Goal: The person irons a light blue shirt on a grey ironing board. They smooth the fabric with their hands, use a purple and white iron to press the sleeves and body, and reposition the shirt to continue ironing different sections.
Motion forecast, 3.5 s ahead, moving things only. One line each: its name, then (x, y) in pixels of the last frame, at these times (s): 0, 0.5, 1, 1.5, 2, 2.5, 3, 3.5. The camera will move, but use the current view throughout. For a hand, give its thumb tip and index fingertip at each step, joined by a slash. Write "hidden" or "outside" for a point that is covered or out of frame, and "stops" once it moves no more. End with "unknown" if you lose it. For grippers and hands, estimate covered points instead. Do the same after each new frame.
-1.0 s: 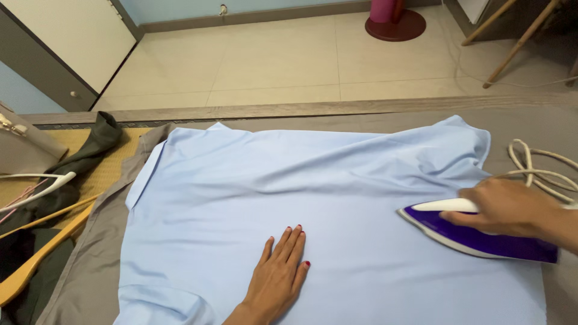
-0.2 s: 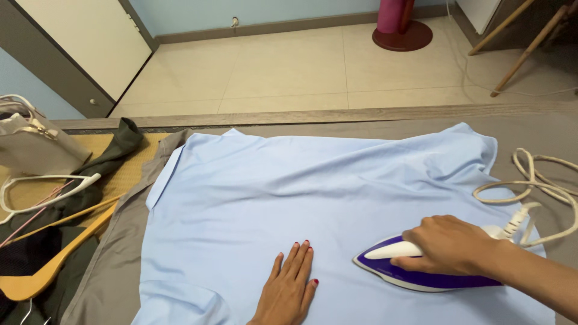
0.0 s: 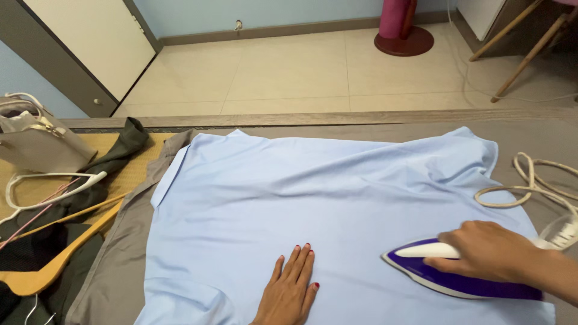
purple and white iron: (461, 269) (464, 310) (460, 302) (497, 256) (501, 272) (481, 242) (533, 243) (554, 255)
left hand: (315, 285)/(308, 254) (327, 294)/(322, 260) (334, 303)/(328, 269) (331, 304)/(326, 270) (330, 306)/(325, 271) stops
right hand: (432, 262)/(454, 254) (450, 309)/(468, 300) (438, 292)/(457, 279) (470, 234)/(494, 230) (468, 252)/(491, 248) (449, 226)/(479, 220) (507, 224)/(549, 233) (529, 240)/(567, 241)

